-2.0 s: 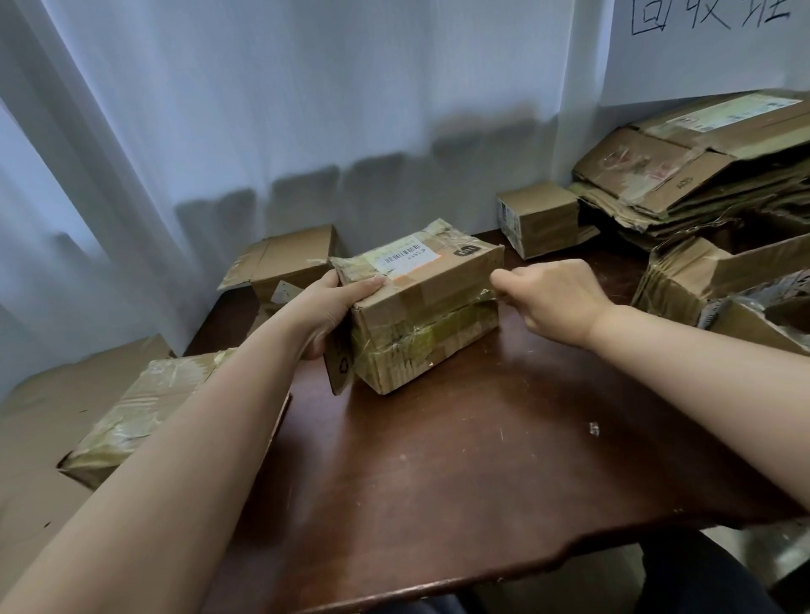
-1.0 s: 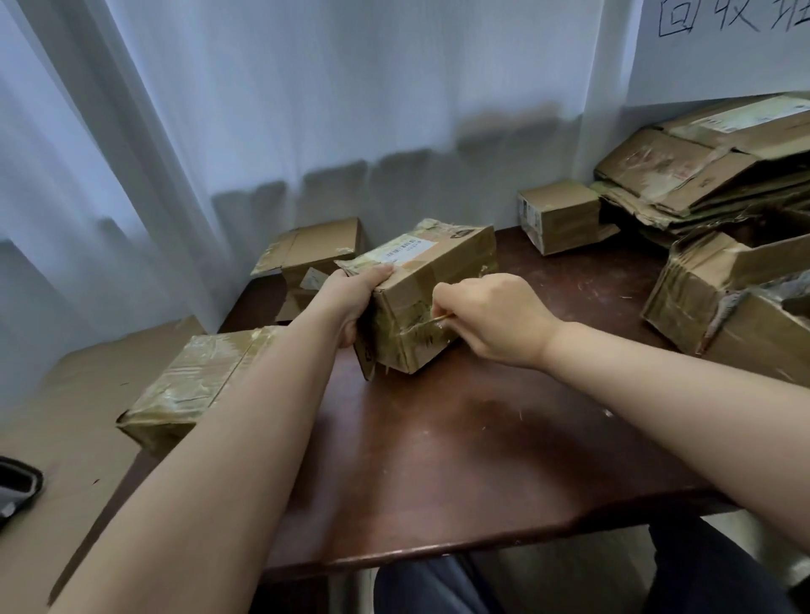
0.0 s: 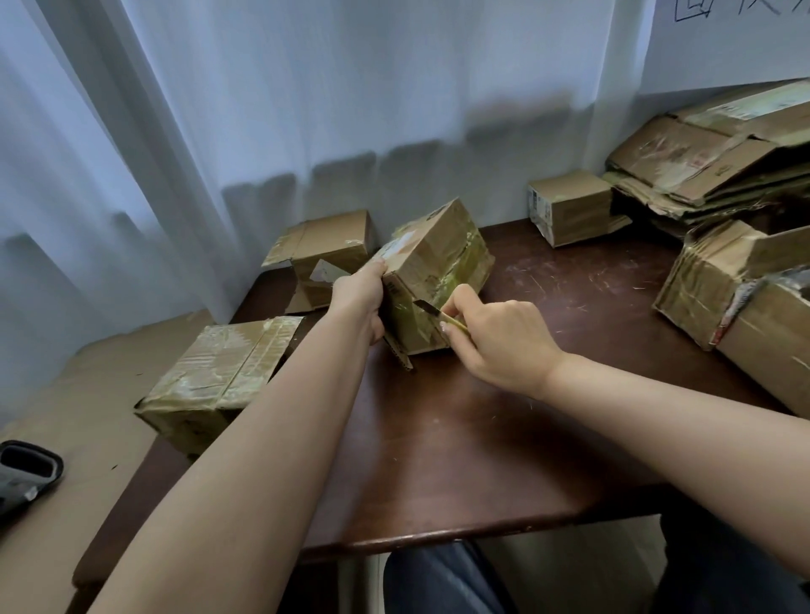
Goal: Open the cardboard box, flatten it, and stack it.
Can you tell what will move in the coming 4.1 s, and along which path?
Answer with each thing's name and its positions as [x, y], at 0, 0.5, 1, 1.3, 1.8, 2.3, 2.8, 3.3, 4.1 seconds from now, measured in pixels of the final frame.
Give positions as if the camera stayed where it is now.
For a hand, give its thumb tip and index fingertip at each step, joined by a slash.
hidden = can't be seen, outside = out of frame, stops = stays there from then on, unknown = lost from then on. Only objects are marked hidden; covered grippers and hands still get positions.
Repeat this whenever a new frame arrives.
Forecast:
yellow-taped cardboard box with white label: [433, 272] [430, 272] [446, 278] [428, 288] [433, 301] [434, 303] [434, 301] [429, 303] [419, 298]
small yellow-handled knife: [438, 314] [437, 307] [456, 328] [505, 303] [542, 279] [536, 292] [533, 309] [487, 281] [449, 306]
left hand: [387, 261]/[382, 274] [390, 260]/[388, 275] [410, 257]/[397, 269] [383, 265]/[388, 276] [399, 268]/[393, 280] stops
right hand: [445, 325]/[455, 315] [441, 314]/[446, 298] [469, 338]/[467, 317] [508, 304]/[513, 298] [555, 271]/[552, 282] [551, 285]/[552, 298] [553, 294]/[553, 304] [477, 315]/[481, 266] [475, 319]/[454, 250]

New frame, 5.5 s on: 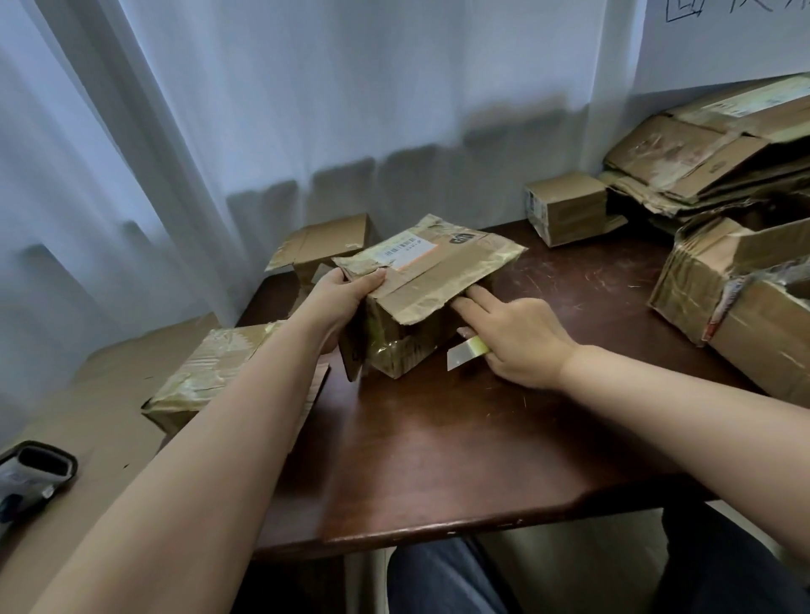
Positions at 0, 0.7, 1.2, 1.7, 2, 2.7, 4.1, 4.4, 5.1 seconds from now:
yellow-taped cardboard box with white label: [420, 289] [427, 301] [433, 295] [452, 301] [465, 304] [462, 303] [487, 320] [478, 327] [485, 338]
small yellow-handled knife: [467, 352] [540, 279] [506, 258] [531, 265] [564, 274] [555, 295] [511, 285] [506, 320] [490, 321]
left hand: [385, 272]/[378, 270] [383, 270]/[380, 276] [397, 267]/[398, 279] [407, 260]/[399, 265] [345, 219]/[341, 237] [436, 324]/[362, 273] [462, 301]/[449, 269] [482, 332]/[460, 293] [488, 338]/[469, 296]
right hand: [463, 332]/[453, 308] [508, 283]/[524, 295] [486, 287]/[524, 255] [496, 296]/[517, 276] [533, 302]/[518, 277] [521, 306]/[520, 291] [533, 280]/[509, 262] [507, 318]/[486, 292] [499, 319]/[481, 287]

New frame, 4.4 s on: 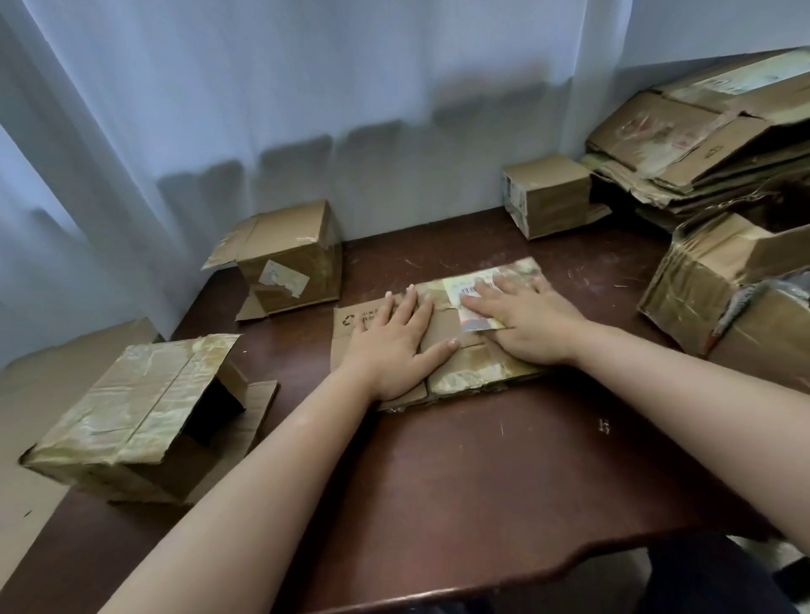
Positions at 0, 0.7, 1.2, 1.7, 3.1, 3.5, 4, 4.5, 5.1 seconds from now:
yellow-taped cardboard box with white label: [449, 335] [457, 349] [462, 347] [452, 341] [769, 41] [755, 101] [725, 145] [760, 103] [719, 109]
small yellow-handled knife: [481, 324] [464, 326] [532, 256] hidden outside outside [782, 145] outside outside
left hand: [454, 341]/[430, 294] [461, 348]/[441, 297] [402, 304]/[361, 260] [380, 355]/[340, 357] [708, 66]/[670, 45] [750, 116]/[736, 84] [740, 169]/[726, 145] [752, 128]/[744, 112] [707, 94]/[702, 44]
right hand: [482, 323]/[460, 292] [473, 324]/[454, 287] [545, 258]/[542, 253] [517, 323]/[580, 304] outside [808, 74]/outside [769, 136]/[777, 127] outside outside

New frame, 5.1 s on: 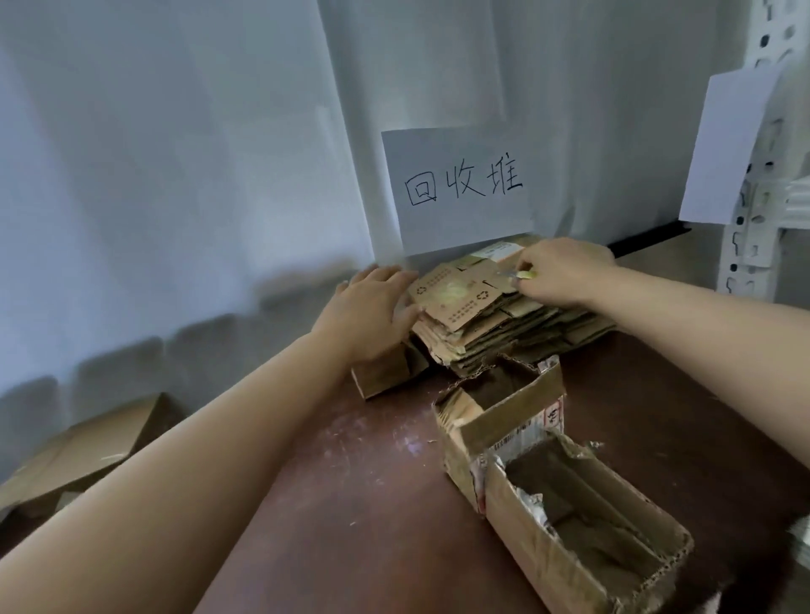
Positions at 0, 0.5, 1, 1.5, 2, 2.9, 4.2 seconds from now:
plain brown cardboard box with small side sticker: [89, 456] [89, 456] [89, 456] [95, 459] [226, 482] [233, 475] [230, 474]
small yellow-handled knife: [519, 275] [299, 344] [235, 472] [266, 448] [274, 487] [233, 529] [269, 461]
left hand: [422, 302]/[417, 265] [163, 423]/[161, 360] [121, 552]/[93, 486] [158, 441]/[103, 430] [184, 548]/[206, 468] [168, 492]/[195, 460] [151, 481]/[182, 457]
right hand: [506, 270]/[516, 272] [285, 348]/[311, 347] [217, 478]/[237, 469] [249, 452]/[274, 473] [247, 502]/[283, 501] [231, 530]/[259, 523] [267, 455]/[313, 447]

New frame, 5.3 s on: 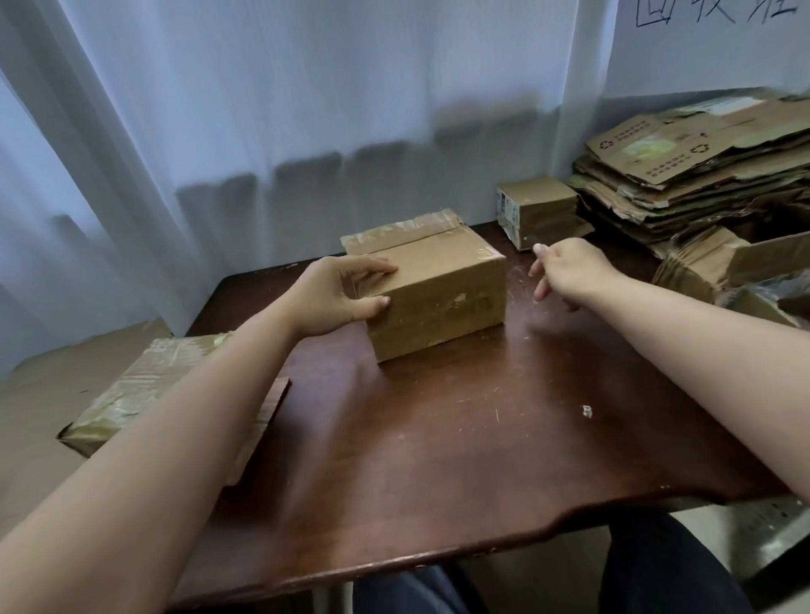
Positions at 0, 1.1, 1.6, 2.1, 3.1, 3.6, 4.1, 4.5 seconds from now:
plain brown cardboard box with small side sticker: [430, 289] [424, 273] [424, 268] [432, 283] [459, 291] [476, 276] stops
small yellow-handled knife: hidden [504, 245] [502, 260] [531, 283] [536, 280] [555, 298] [547, 297] [543, 311]
left hand: [390, 307]/[395, 275] [449, 217]/[428, 233] [450, 214]/[422, 231] [461, 260]/[439, 249] [450, 317]/[451, 262] [512, 268]/[464, 264] stops
right hand: [536, 241]/[530, 276] [513, 250]/[510, 251] [518, 268]/[515, 269] [547, 291]/[543, 285] [537, 279]/[538, 288] [565, 298]/[563, 302] [566, 318]/[560, 310] [554, 332]/[555, 330]

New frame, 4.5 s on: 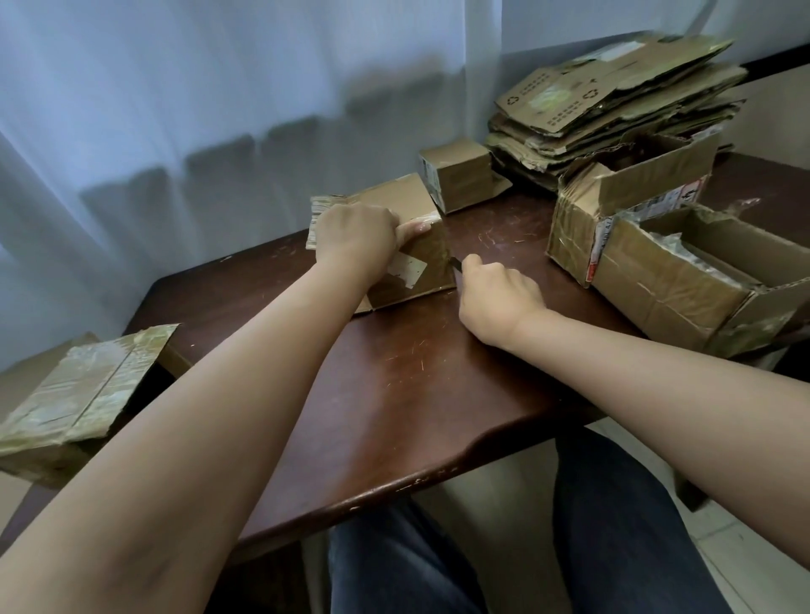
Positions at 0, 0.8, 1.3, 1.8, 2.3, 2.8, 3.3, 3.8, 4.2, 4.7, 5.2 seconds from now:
plain brown cardboard box with small side sticker: [392, 241] [390, 249] [371, 245] [370, 244] [371, 248] [368, 246] [373, 238] [376, 249] stops
small yellow-handled knife: [457, 265] [486, 222] [413, 265] [413, 275] [414, 269] [394, 280] [372, 291] [404, 315] [439, 273] [484, 220] [480, 226]
left hand: [426, 222]/[381, 230] [342, 271]/[366, 232] [346, 305]/[339, 254] [343, 302]/[339, 244] [335, 289]/[330, 239] [337, 239]/[333, 241] [348, 255]/[354, 234] [347, 235]/[346, 255] [355, 227]/[338, 254] [347, 253]/[338, 238] [347, 285]/[300, 261]
right hand: [469, 283]/[471, 281] [466, 230]/[462, 223] [407, 269]/[395, 224] [431, 284]/[428, 242] [444, 274]/[428, 230] [397, 233]/[400, 199] [386, 279]/[357, 263] [413, 307]/[385, 299] [389, 241]/[444, 213] [455, 236]/[452, 245] [444, 250]/[443, 249]

